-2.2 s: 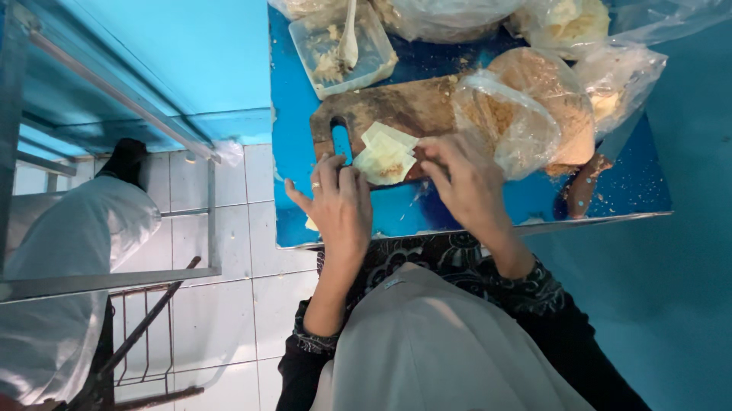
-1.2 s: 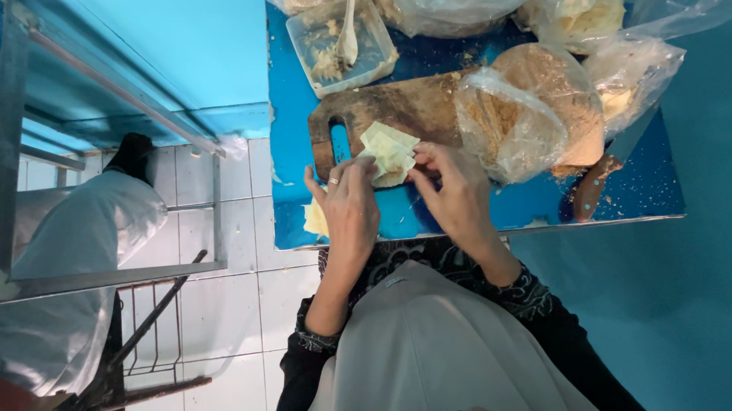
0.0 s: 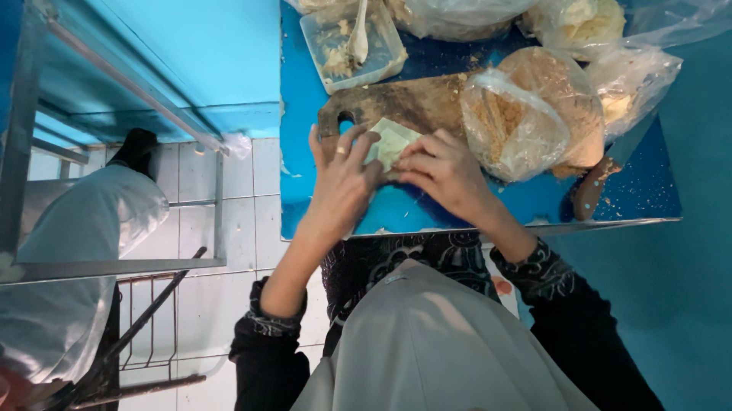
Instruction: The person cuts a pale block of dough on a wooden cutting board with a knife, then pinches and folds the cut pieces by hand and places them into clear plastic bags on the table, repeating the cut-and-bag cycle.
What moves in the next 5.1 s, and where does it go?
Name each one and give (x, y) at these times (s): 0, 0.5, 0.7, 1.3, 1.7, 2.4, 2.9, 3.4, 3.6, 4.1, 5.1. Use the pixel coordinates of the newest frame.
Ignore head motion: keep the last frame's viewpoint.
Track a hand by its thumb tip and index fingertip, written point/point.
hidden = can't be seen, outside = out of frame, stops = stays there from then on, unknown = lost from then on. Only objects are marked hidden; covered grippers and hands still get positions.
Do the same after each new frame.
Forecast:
pale dough wrapper: (389, 158) (388, 156) (390, 153) (389, 155) (389, 144) (384, 136) (396, 112) hidden hidden hidden hidden
left hand: (378, 174)/(372, 171) (384, 159)/(376, 154) (384, 161)/(378, 155) (376, 157)/(372, 152) (380, 148)/(371, 140) (377, 159)/(369, 127) (380, 155)/(377, 135) (378, 159)/(377, 155) (366, 160)/(360, 153) (372, 160)/(362, 151) (381, 150)/(383, 143)
right hand: (402, 179)/(403, 166) (398, 161)/(400, 153) (403, 164)/(402, 157) (400, 159)/(403, 150) (399, 147)/(402, 139) (392, 133)/(398, 123) (403, 118)/(410, 105) outside (506, 108)/(509, 99) (507, 128)/(514, 114) (414, 151)/(423, 144)

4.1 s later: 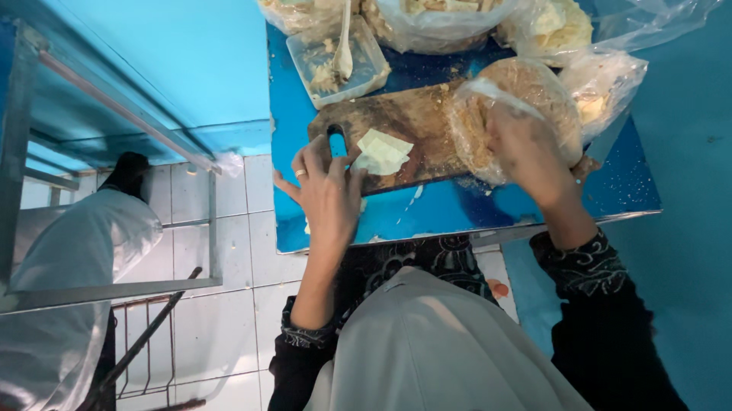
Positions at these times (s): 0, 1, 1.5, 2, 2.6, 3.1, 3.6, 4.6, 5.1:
pale dough wrapper: (380, 158) (383, 158) (382, 158) (381, 155) (379, 151) (379, 150) (376, 143) (371, 134) (373, 114)
left hand: (361, 172)/(351, 163) (369, 161)/(371, 155) (370, 162)/(369, 155) (367, 167)/(367, 167) (370, 161)/(368, 156) (368, 156)/(370, 151) (370, 151)/(370, 138) (358, 136)/(348, 128) (364, 139)/(358, 114)
right hand: (489, 135)/(495, 121) (401, 160)/(409, 154) (401, 154)/(407, 143) (398, 159)/(400, 149) (393, 164)/(398, 154) (391, 157)/(394, 148) (388, 146)/(390, 132) (377, 119)/(381, 108) (377, 117)/(385, 109)

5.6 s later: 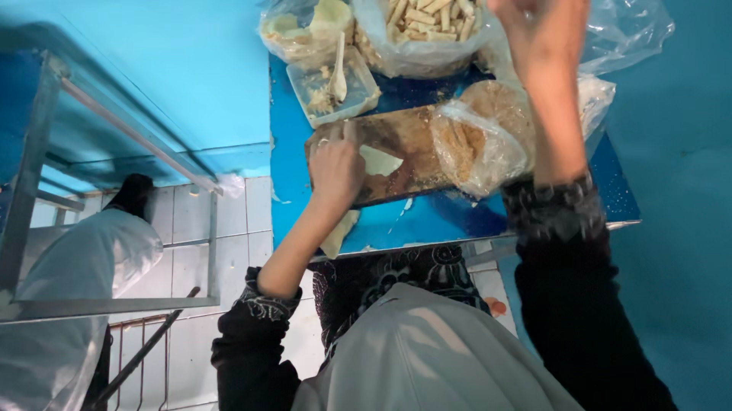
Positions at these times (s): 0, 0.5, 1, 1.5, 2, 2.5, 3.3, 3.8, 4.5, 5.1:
pale dough wrapper: (379, 161) (379, 161) (379, 161) (368, 154) (377, 164) (373, 162) (372, 155) (371, 157) (367, 161) (361, 157)
left hand: (352, 149)/(352, 131) (349, 158)/(347, 146) (358, 162)/(350, 156) (358, 159)/(352, 152) (356, 162)/(360, 144) (359, 163)/(363, 147) (368, 162)/(364, 154) (364, 164)/(361, 154) (363, 170)/(354, 163) (317, 166)/(302, 147)
right hand: outside (481, 155)/(474, 136) (473, 151)/(479, 144) (376, 171)/(369, 162) (394, 164)/(404, 157) (385, 160)/(383, 153) (379, 165)/(382, 154) (379, 166)/(380, 155) (375, 164)/(378, 154) (361, 142)/(364, 129)

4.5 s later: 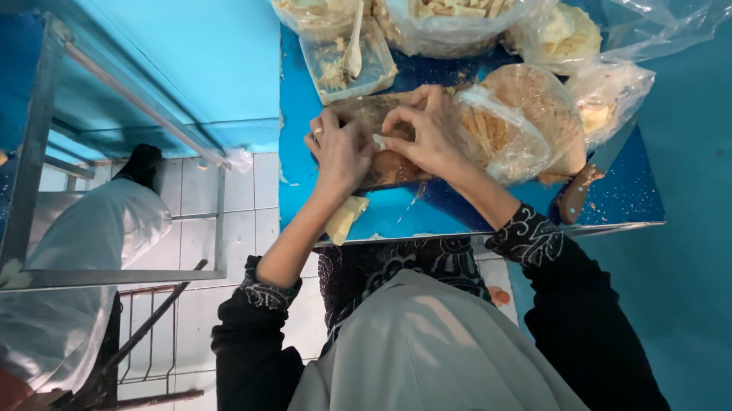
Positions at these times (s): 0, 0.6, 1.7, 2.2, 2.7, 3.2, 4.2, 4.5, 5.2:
stack of pale dough wrappers: (345, 218) (345, 218) (345, 218) (345, 218) (345, 218) (366, 175) (313, 175) (324, 180) (340, 191)
pale dough wrapper: hidden hidden hidden hidden hidden hidden (427, 118) (380, 137) (378, 135)
left hand: (374, 150)/(366, 143) (327, 145)/(312, 124) (319, 208)/(308, 196) (316, 214)/(310, 204) (307, 202)/(303, 191) (369, 186)/(373, 175) (317, 189)/(318, 177) (328, 195)/(337, 188) (332, 199)/(346, 193)
right hand: (387, 146)/(391, 135) (374, 121)/(378, 108) (477, 1)/outside (339, 216)/(336, 206) (449, 131)/(451, 117) (397, 192)/(398, 174) (424, 138)/(425, 127) (396, 165)/(387, 134) (434, 143)/(431, 140)

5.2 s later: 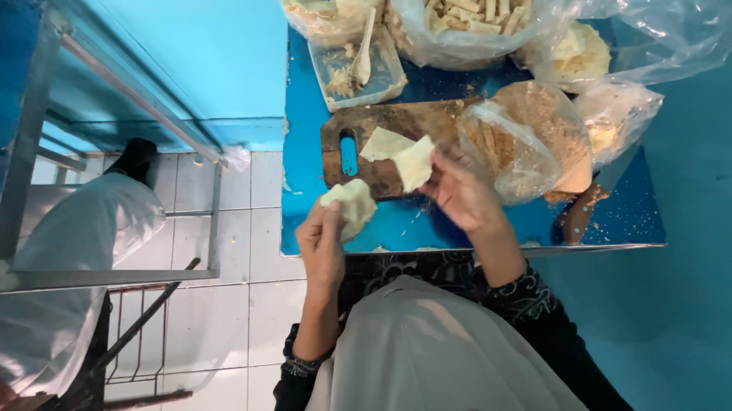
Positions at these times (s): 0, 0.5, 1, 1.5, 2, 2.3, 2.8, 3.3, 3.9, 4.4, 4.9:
stack of pale dough wrappers: (348, 202) (332, 201) (357, 217) (349, 235) stops
pale dough wrapper: (414, 163) (400, 156) (406, 191) (398, 185) (407, 208) (409, 206) (427, 167) (385, 151) stops
pale dough wrapper: hidden hidden hidden hidden hidden hidden (345, 202) (339, 204) (371, 195) (391, 193) (405, 192)
left hand: (334, 206)/(349, 200) (346, 206)/(346, 197) (361, 206)/(346, 200) (394, 200)/(390, 194) (390, 204)/(390, 204) (394, 206)/(394, 206) (325, 206)/(331, 203) (318, 205)/(321, 204) (359, 198)/(357, 202) (377, 201)/(359, 188) (400, 199)/(399, 178)
right hand: (440, 153)/(437, 150) (408, 148)/(409, 144) (423, 188)/(426, 167) (405, 207)/(411, 179) (418, 205)/(423, 173) (423, 198)/(421, 175) (437, 158)/(436, 138) (399, 163)/(397, 153) (409, 176)/(407, 156) (410, 191)/(411, 167) (414, 192)/(412, 156)

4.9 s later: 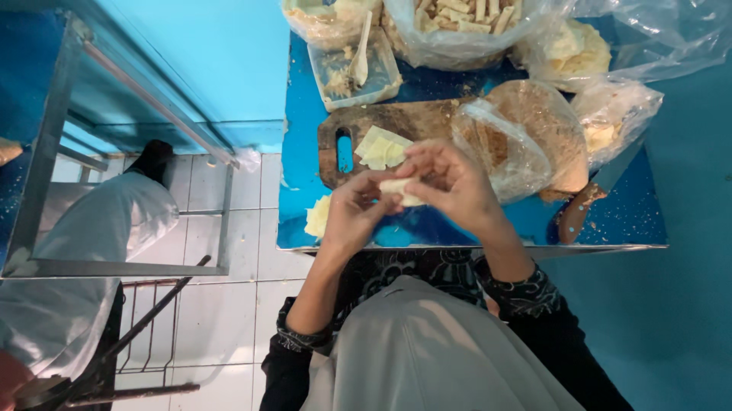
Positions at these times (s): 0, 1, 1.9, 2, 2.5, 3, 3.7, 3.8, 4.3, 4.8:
stack of pale dough wrappers: (319, 217) (319, 217) (319, 217) (319, 217) (336, 218) (331, 218) stops
pale dough wrapper: (401, 191) (391, 155) (385, 152) (385, 152) (385, 152) (385, 152) hidden hidden hidden hidden
pale dough wrapper: hidden hidden hidden hidden (383, 196) (401, 200) (390, 163) (390, 162) (399, 166) (399, 166)
left hand: (397, 197)/(397, 177) (380, 159)/(377, 140) (362, 151)/(363, 146) (334, 153)/(335, 141) (338, 217)/(330, 198) (387, 208)/(379, 204) (374, 191)/(374, 183) (383, 195)/(380, 177) (415, 207)/(389, 172) (418, 204)/(391, 171)
right hand: (410, 190)/(408, 155) (399, 159)/(396, 134) (399, 161)/(396, 147) (376, 202)/(371, 185) (397, 182)/(385, 183) (403, 201)/(400, 189) (411, 180)/(400, 169) (414, 185)/(403, 167) (366, 104)/(354, 87) (364, 101)/(341, 96)

